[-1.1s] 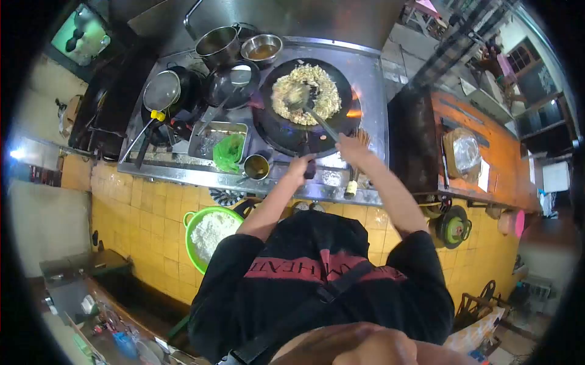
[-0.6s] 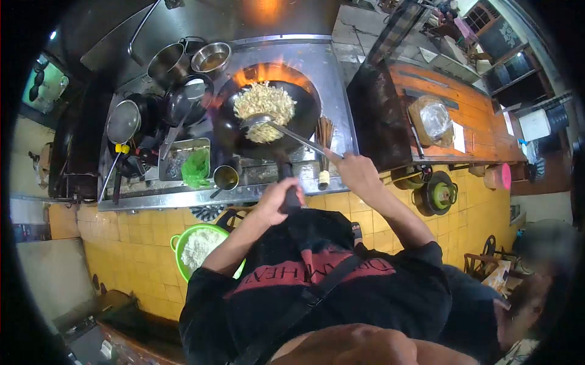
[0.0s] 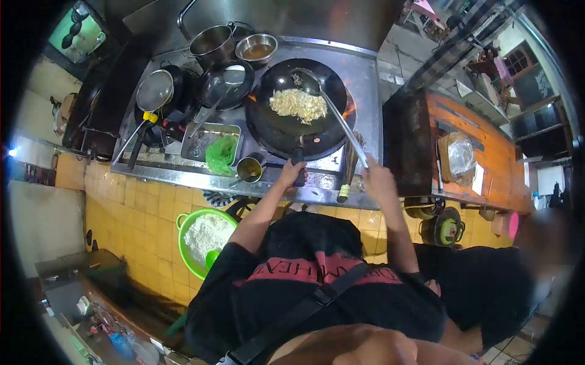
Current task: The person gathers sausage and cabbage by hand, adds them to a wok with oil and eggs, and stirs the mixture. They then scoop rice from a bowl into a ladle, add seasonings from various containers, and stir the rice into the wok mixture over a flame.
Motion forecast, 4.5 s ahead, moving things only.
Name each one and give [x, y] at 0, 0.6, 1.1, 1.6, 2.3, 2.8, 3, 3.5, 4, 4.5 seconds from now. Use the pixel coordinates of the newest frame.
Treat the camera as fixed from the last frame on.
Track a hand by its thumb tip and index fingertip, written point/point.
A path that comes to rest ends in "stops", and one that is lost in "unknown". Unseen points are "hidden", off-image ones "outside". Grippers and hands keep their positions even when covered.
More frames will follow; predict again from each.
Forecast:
black wok with handle: [301, 100] [294, 97] [291, 98] [292, 96] [292, 96] [291, 96] [293, 96] [297, 94] [297, 122] [296, 115]
long metal ladle: [331, 106] [300, 89] [296, 98] [291, 83] [279, 92] [294, 87] [290, 82] [303, 94] [315, 135] [323, 138]
left hand: [306, 162]/[304, 162] [295, 176]/[291, 175] [292, 178]/[285, 175] [291, 176]/[284, 172] [292, 176]/[284, 171] [292, 175]/[285, 172] [293, 178]/[288, 176] [297, 171]/[293, 171] [319, 150]/[318, 157] [305, 164]/[305, 171]
right hand: [364, 166]/[367, 157] [319, 59]/[315, 68] [313, 51]/[313, 63] [318, 40]/[316, 53] [309, 34]/[305, 44] [306, 53]/[304, 61] [313, 47]/[312, 56] [321, 97]/[320, 91] [374, 169]/[362, 151] [369, 186]/[360, 167]

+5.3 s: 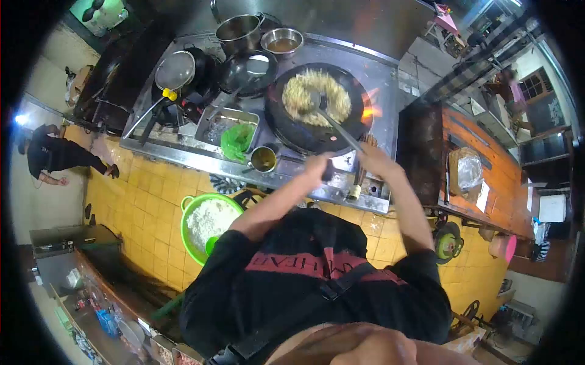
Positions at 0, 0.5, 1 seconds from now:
black wok with handle: [317, 103] [324, 117] [318, 101]
left hand: [333, 149]/[331, 155] [345, 176]/[343, 182] [322, 160]/[319, 162]
right hand: [359, 149]/[360, 144] [387, 180]/[377, 158] [357, 154]/[359, 145]

